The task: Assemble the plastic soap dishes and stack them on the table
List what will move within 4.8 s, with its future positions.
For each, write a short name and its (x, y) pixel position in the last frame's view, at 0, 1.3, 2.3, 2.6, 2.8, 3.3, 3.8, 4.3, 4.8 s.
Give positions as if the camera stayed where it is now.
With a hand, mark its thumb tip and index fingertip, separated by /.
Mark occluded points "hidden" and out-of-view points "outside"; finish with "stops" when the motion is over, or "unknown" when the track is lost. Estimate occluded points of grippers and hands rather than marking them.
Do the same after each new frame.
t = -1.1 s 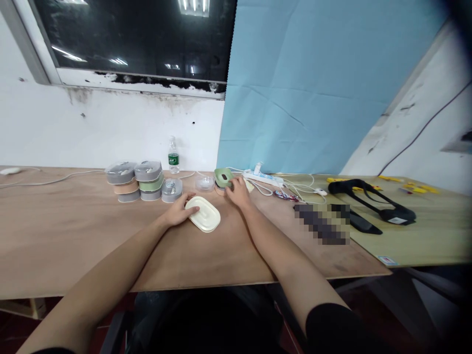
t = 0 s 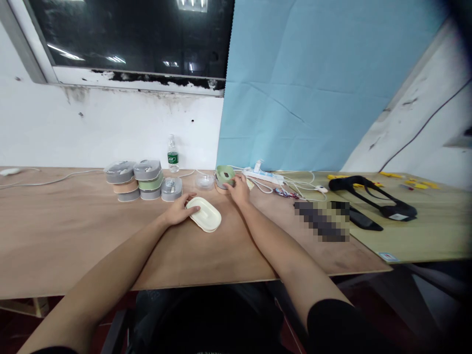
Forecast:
cream soap dish tray: (204, 214) (192, 200) (250, 178) (246, 178) stops
gray soap dish shell: (171, 192) (171, 192) (171, 192) (174, 189) (175, 189) (181, 191) (184, 202) (183, 200) (171, 200)
clear soap dish lid: (172, 184) (172, 184) (172, 184) (173, 182) (174, 183) (179, 185) (185, 193) (183, 189) (189, 178)
left hand: (199, 208)/(197, 195) (180, 186)/(178, 183) (194, 200)/(193, 189) (186, 197)/(181, 186) (185, 201)/(179, 189) (189, 198)/(186, 188) (190, 197)/(182, 194) (190, 196)/(180, 183) (189, 191)/(192, 183)
right hand: (226, 183)/(230, 181) (209, 194)/(201, 187) (255, 177)/(265, 175) unknown

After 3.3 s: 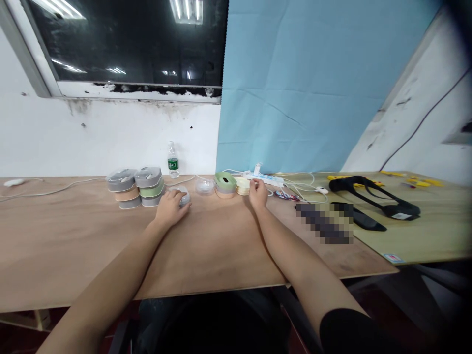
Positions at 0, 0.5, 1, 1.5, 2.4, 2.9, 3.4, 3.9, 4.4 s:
gray soap dish shell: (181, 198) (184, 208) (183, 207) (172, 207) (182, 204) stops
clear soap dish lid: (179, 191) (185, 199) (183, 195) (189, 184) (204, 184) stops
right hand: (252, 181)/(251, 181) (195, 218)/(190, 214) (206, 204)/(204, 201) (191, 209)/(183, 197) (204, 196)/(201, 183) (206, 196)/(209, 180) (206, 196)/(208, 181) (204, 196)/(204, 181) (202, 198)/(200, 182)

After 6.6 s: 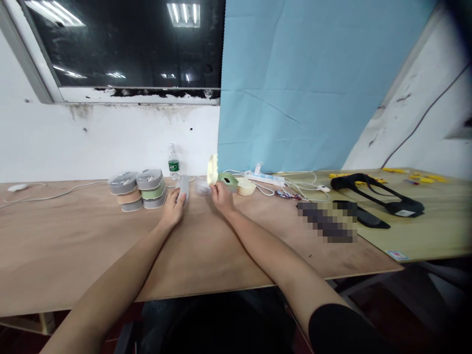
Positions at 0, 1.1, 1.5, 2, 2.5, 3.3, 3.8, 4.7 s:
gray soap dish shell: hidden (195, 195) (196, 195) (191, 188) (196, 177) (225, 178) stops
cream soap dish tray: (212, 169) (247, 175) (243, 181) (248, 183) stops
gray soap dish shell: (150, 181) (150, 181) (150, 181) (150, 181) (150, 181) (150, 181) (153, 180) (199, 203)
clear soap dish lid: (150, 174) (150, 174) (150, 174) (150, 174) (150, 174) (150, 174) (151, 174) (199, 194)
right hand: (213, 187)/(211, 189) (255, 187)/(251, 183) (253, 185)/(251, 182) (227, 187)/(228, 180) (211, 196)/(203, 191) (234, 185)/(231, 177) (232, 185)/(234, 175) (206, 200)/(204, 187)

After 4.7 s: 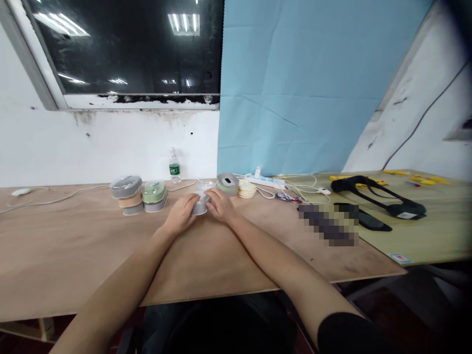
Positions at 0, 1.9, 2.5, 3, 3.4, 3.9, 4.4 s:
gray soap dish shell: (200, 206) (194, 213) (193, 211) (190, 197) (178, 191) (232, 170) (227, 177)
clear soap dish lid: (199, 198) (190, 188) (205, 188) stops
left hand: (194, 211)/(199, 196) (194, 202)/(188, 188) (198, 213)/(188, 203) (191, 203)/(183, 193) (179, 198)/(170, 184) (199, 214)/(192, 202) (201, 221)/(194, 208)
right hand: (207, 203)/(205, 191) (198, 204)/(193, 200) (209, 193)/(205, 184) (203, 199)/(199, 186) (189, 213)/(184, 202) (231, 184)/(234, 179) (231, 186)/(231, 178)

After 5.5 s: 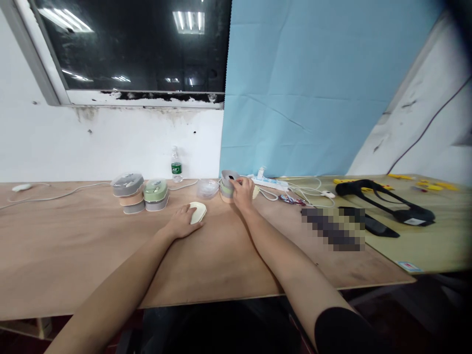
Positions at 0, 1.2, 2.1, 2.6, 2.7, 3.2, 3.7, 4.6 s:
cream soap dish tray: (197, 212) (199, 192) (273, 171) (250, 182) stops
green soap dish shell: (155, 194) (155, 194) (160, 193) (162, 193) (162, 192) (164, 193) (163, 195) (194, 210)
clear soap dish lid: (155, 186) (155, 186) (157, 185) (159, 185) (160, 184) (162, 186) (162, 187) (195, 202)
left hand: (202, 223)/(197, 209) (193, 204)/(189, 187) (168, 198)/(158, 185) (169, 200)/(160, 188) (167, 200)/(160, 189) (167, 200)/(158, 188) (168, 199)/(158, 188) (194, 214)/(188, 189)
right hand: (237, 186)/(230, 180) (196, 213)/(192, 210) (267, 185)/(266, 184) (256, 188)/(252, 186) (256, 187)/(253, 184) (246, 190)/(252, 183) (249, 189)/(251, 184) (202, 218)/(200, 200)

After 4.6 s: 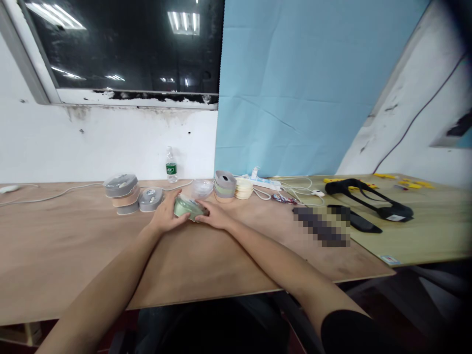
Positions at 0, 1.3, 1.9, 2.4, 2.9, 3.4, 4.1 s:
green soap dish shell: (189, 209) (187, 210) (182, 205) (188, 202) (189, 202) (185, 198) (232, 166)
clear soap dish lid: (190, 202) (203, 187) stops
cream soap dish tray: hidden hidden hidden (192, 213) (192, 216) (191, 223) (197, 223)
left hand: (188, 213)/(182, 189) (186, 211)/(180, 188) (182, 205)/(174, 188) (185, 212)/(177, 188) (186, 219)/(175, 189) (174, 195)/(173, 189) (196, 229)/(197, 213)
right hand: (196, 218)/(194, 199) (205, 185)/(200, 193) (192, 205)/(191, 206) (202, 194)/(200, 200) (199, 198)/(200, 195) (198, 200)/(196, 190) (233, 179)/(232, 174)

